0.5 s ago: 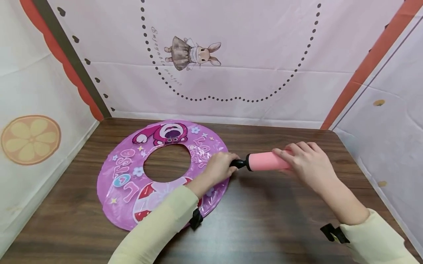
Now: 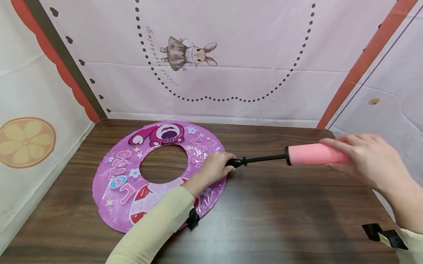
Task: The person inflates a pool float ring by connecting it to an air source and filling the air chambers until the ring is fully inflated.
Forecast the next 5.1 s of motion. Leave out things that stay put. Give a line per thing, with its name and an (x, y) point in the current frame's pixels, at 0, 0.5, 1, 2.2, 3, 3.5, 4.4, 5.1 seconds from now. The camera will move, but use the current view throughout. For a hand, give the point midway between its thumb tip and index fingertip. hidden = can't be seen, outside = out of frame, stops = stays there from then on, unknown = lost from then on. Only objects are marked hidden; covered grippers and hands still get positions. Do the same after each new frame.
pink hand air pump: (301, 155) (260, 160) (305, 153) (297, 154) (275, 162) (269, 159) (302, 153) (260, 160)
right hand: (312, 157) (274, 159) (329, 155) (312, 155) (291, 162) (291, 157) (324, 155) (276, 158)

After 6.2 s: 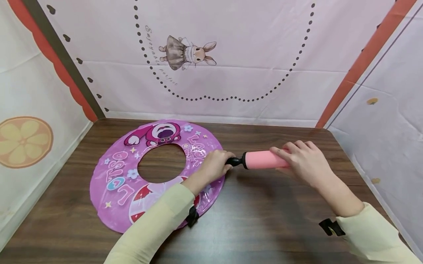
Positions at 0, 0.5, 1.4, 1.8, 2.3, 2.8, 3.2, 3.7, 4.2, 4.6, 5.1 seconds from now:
pink hand air pump: (259, 160) (301, 154) (271, 160) (278, 158) (257, 161) (295, 156) (257, 160) (275, 160) (265, 161) (258, 161) (297, 156)

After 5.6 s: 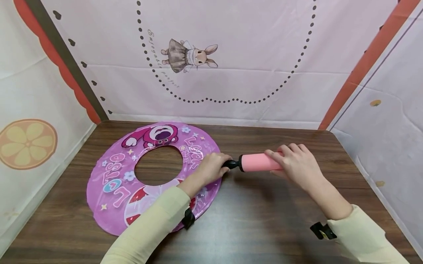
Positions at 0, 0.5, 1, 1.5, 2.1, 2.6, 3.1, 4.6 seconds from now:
pink hand air pump: (256, 162) (289, 161) (261, 163) (262, 163) (270, 162) (258, 163) (300, 157) (260, 159)
right hand: (269, 162) (309, 161) (273, 163) (275, 163) (286, 160) (271, 163) (319, 157) (273, 158)

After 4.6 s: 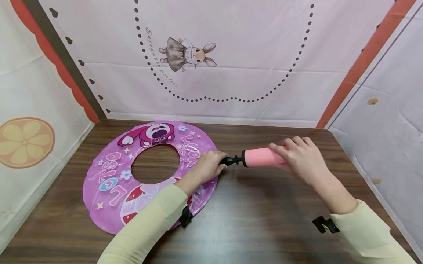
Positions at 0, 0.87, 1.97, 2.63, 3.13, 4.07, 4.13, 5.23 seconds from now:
pink hand air pump: (258, 157) (297, 155) (295, 156) (252, 162) (295, 156) (267, 161) (274, 159) (266, 160)
right hand: (271, 156) (313, 156) (312, 156) (264, 163) (312, 157) (281, 160) (290, 159) (282, 160)

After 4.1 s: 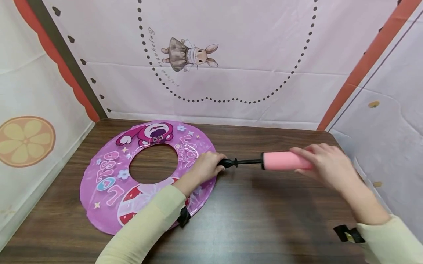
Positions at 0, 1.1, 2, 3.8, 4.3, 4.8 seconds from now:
pink hand air pump: (276, 161) (267, 161) (250, 161) (288, 157) (251, 161) (290, 157)
right hand: (292, 161) (283, 162) (262, 162) unknown

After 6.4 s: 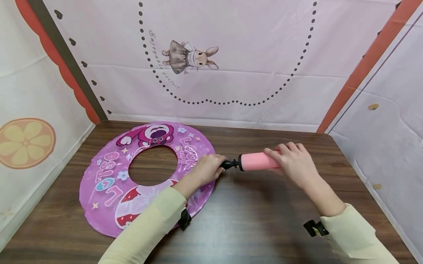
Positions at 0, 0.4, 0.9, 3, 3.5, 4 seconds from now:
pink hand air pump: (254, 161) (260, 164) (277, 162) (291, 159) (249, 163) (276, 159)
right hand: (266, 161) (272, 164) (291, 162) (304, 160) (259, 162) (288, 160)

